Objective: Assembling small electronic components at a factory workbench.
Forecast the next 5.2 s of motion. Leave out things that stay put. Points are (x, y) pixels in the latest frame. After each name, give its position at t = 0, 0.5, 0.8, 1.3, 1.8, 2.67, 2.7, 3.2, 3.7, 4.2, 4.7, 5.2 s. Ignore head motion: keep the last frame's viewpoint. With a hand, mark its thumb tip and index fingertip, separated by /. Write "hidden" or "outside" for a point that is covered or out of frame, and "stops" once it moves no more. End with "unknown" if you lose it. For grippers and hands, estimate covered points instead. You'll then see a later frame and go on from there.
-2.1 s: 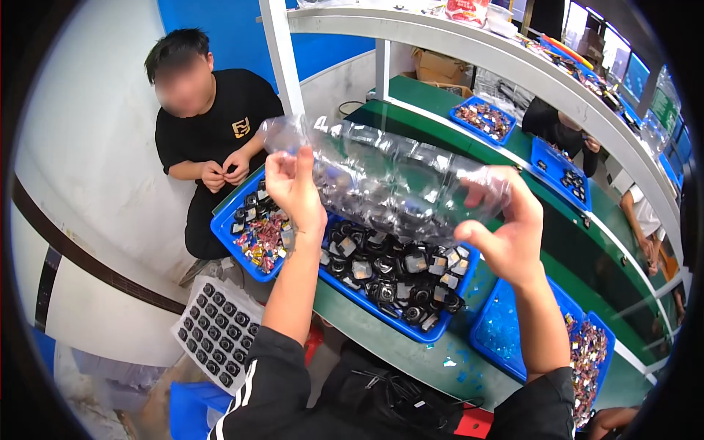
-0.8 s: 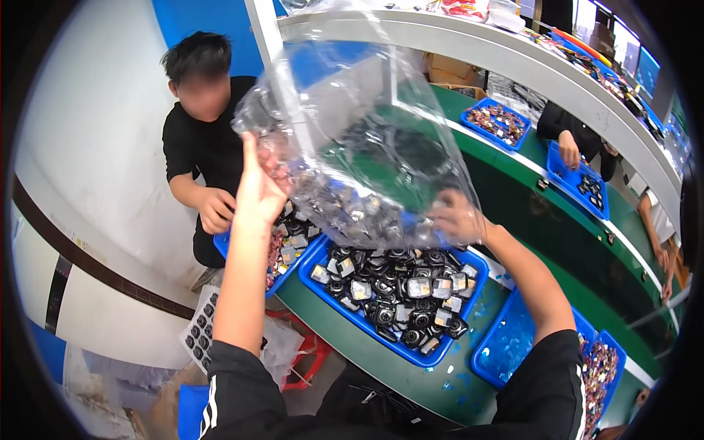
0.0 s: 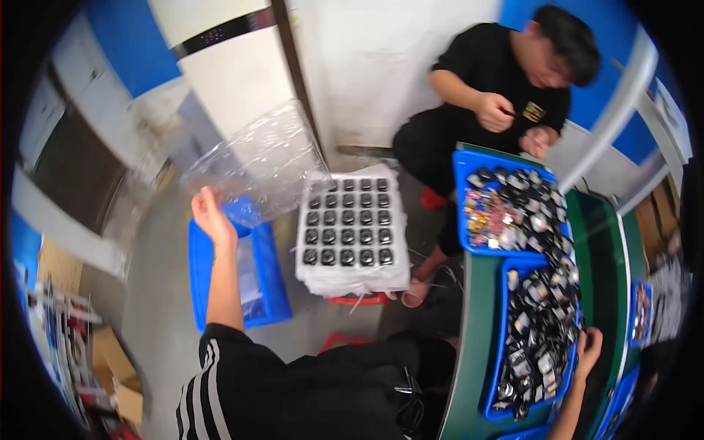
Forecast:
clear plastic blister tray: (259, 165) (259, 280) (259, 280) (259, 280) (259, 280) (259, 280) (259, 280) (259, 280) hidden hidden hidden hidden
black smartwatch case: hidden hidden hidden hidden hidden hidden hidden (565, 357) (523, 381) outside stops
black smartwatch case: hidden hidden hidden (570, 363) (570, 357) (565, 336) (566, 337) hidden hidden hidden hidden hidden
left hand: (205, 190)/(208, 191) (200, 245)/(195, 244) (263, 208)/(254, 201) (379, 296)/(378, 282) unknown
right hand: (585, 334)/(588, 334) (600, 333)/(599, 337) (583, 339)/(583, 339) (573, 359)/(581, 355) (573, 352)/(581, 348) (562, 340)/(571, 334) (554, 341)/(565, 335) (557, 350)/(564, 350) (503, 407)/(514, 398) outside outside outside

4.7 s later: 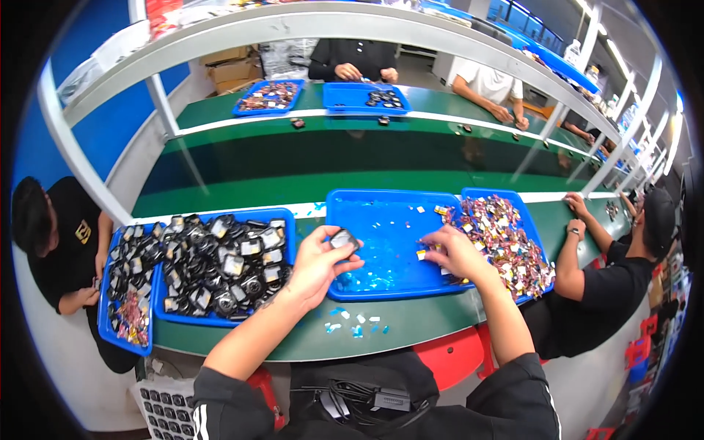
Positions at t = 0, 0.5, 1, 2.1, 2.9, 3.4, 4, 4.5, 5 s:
black smartwatch case: (342, 240) (334, 249) (346, 250) (339, 261) (357, 270) (339, 271) (350, 247) (370, 247) (356, 248)
red circuit board with wired battery: (425, 252) (414, 241) (375, 255) (369, 266) (383, 277) (361, 276) (373, 281) (388, 259) (359, 259)
left hand: (353, 244)/(348, 232) (341, 243)/(339, 235) (368, 263)/(370, 250) (365, 276)/(362, 268) (373, 285)/(368, 276) (361, 272)/(360, 269) (353, 248)/(350, 239) (362, 255)/(364, 246) (350, 263)/(353, 244)
right hand: (426, 263)/(425, 246) (419, 232)/(419, 230) (385, 261)/(382, 246) (386, 257)/(378, 256) (384, 273)/(383, 277) (377, 259)/(373, 250) (379, 271)/(371, 266) (389, 254)/(383, 249) (363, 259)/(361, 249)

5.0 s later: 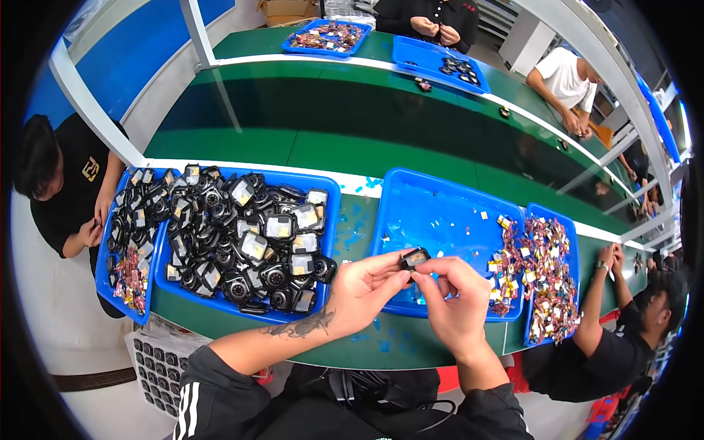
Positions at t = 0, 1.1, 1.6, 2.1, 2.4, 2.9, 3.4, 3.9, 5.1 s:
black smartwatch case: (415, 260) (415, 264) (417, 275) (421, 265) (416, 270) (405, 275) (407, 286) (407, 287) (407, 275)
red circuit board with wired battery: (416, 276) (412, 283) (415, 298) (426, 287) (422, 290) (411, 294) (421, 300) (418, 301) (400, 275)
left hand: (402, 275)/(411, 250) (398, 283)/(407, 261) (398, 289)/(408, 263) (396, 282)/(422, 262) (398, 288)/(418, 271) (383, 293)/(402, 279) (391, 302)/(406, 288) (392, 303)/(407, 292) (400, 289)/(395, 249)
right hand: (420, 276)/(422, 266) (414, 279)/(414, 272) (412, 282)/(434, 277) (431, 287)/(431, 274) (427, 292)/(425, 279) (415, 293)/(415, 285) (427, 295)/(426, 287) (424, 297)/(425, 289) (406, 289)/(422, 262)

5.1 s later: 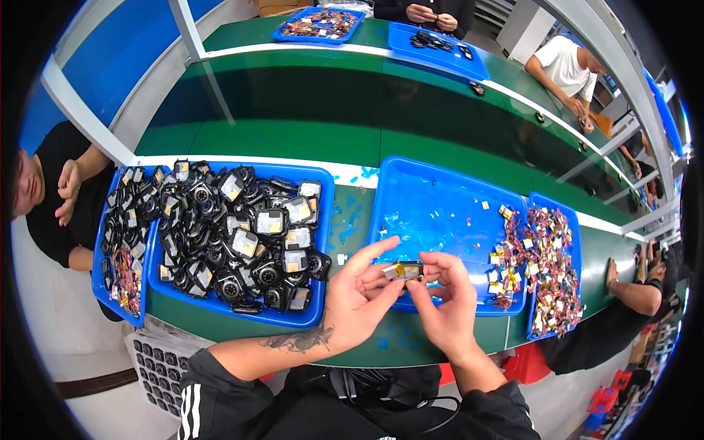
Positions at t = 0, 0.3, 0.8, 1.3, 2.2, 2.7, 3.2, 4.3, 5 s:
black smartwatch case: (406, 271) (416, 224) (448, 144) (467, 149) stops
red circuit board with wired battery: (398, 271) (410, 229) (447, 146) (468, 152) stops
black smartwatch case: hidden hidden (263, 225) (373, 237) (398, 251) (396, 257) (406, 249) (405, 257) (424, 260)
red circuit board with wired battery: hidden hidden hidden (543, 230) (421, 267) (422, 278) (431, 265) (421, 271) (419, 278)
left hand: (399, 284)/(393, 242) (369, 275)/(371, 235) (275, 230)/(274, 218) (379, 241)/(382, 222) (416, 279)/(417, 272) (412, 288)/(412, 276) (424, 277)/(426, 262) (403, 260)/(404, 242) (408, 278)/(419, 252)
right hand: (406, 284)/(422, 255) (428, 225)/(436, 195) (444, 155)/(453, 146) (540, 231)/(543, 230) (433, 268)/(433, 257) (424, 266)/(424, 270) (439, 266)/(439, 257) (432, 265)/(436, 255) (422, 275)/(425, 266)

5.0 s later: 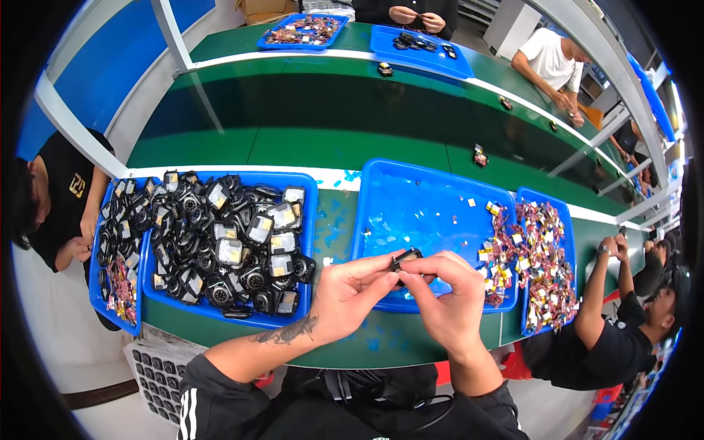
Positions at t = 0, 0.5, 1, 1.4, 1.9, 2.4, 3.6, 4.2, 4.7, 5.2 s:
black smartwatch case: (407, 260) (410, 263) (403, 250) (404, 266) (398, 274) (404, 266) (456, 153) stops
red circuit board with wired battery: (403, 277) (401, 282) (413, 277) (418, 294) (413, 290) (411, 283) (456, 155) stops
black smartwatch case: hidden hidden hidden hidden hidden hidden (339, 249) (368, 244) (383, 264) (379, 262)
red circuit board with wired battery: hidden hidden hidden hidden hidden hidden hidden (488, 241) (400, 281) (400, 279)
left hand: (393, 278)/(403, 252) (390, 281)/(401, 256) (383, 265)/(385, 233) (392, 289)/(409, 272) (393, 294)/(401, 280) (394, 287)/(408, 257) (319, 262)/(346, 246) (371, 260)/(381, 248) (404, 289)/(407, 273) (397, 285)/(397, 276)
right hand: (406, 274)/(408, 266) (408, 278)/(411, 275) (410, 293)/(424, 274) (421, 294)/(423, 283) (418, 290)/(424, 274) (413, 283)/(431, 274) (373, 224)/(360, 233) (492, 240)/(495, 237) (415, 280)/(416, 270) (406, 277)/(411, 273)

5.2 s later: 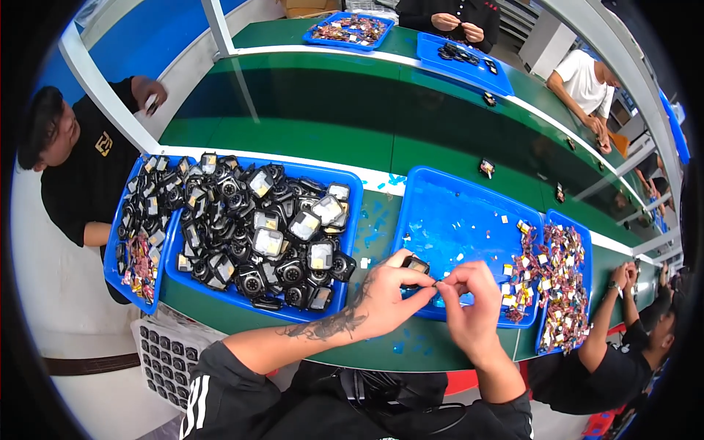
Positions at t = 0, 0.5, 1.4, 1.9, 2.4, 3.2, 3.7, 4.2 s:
black smartwatch case: (415, 267) (410, 264) (435, 264) (430, 272) (422, 261) (419, 289) (429, 283) (424, 238)
red circuit board with wired battery: (433, 286) (426, 284) (429, 295) (425, 300) (422, 293) (427, 304) (427, 299) (418, 248)
left hand: (430, 292)/(430, 283) (427, 288)/(429, 282) (420, 281)/(433, 246) (416, 286)/(434, 254) (414, 277)/(437, 269) (416, 305)/(427, 299) (421, 297)/(438, 264) (391, 258)/(392, 209)
right hand: (439, 284)/(445, 281) (472, 265)/(470, 247) (432, 278)/(435, 270) (428, 279)/(444, 279) (421, 316)/(442, 289) (440, 304)/(446, 292) (438, 291)/(456, 273) (435, 241)/(445, 204)

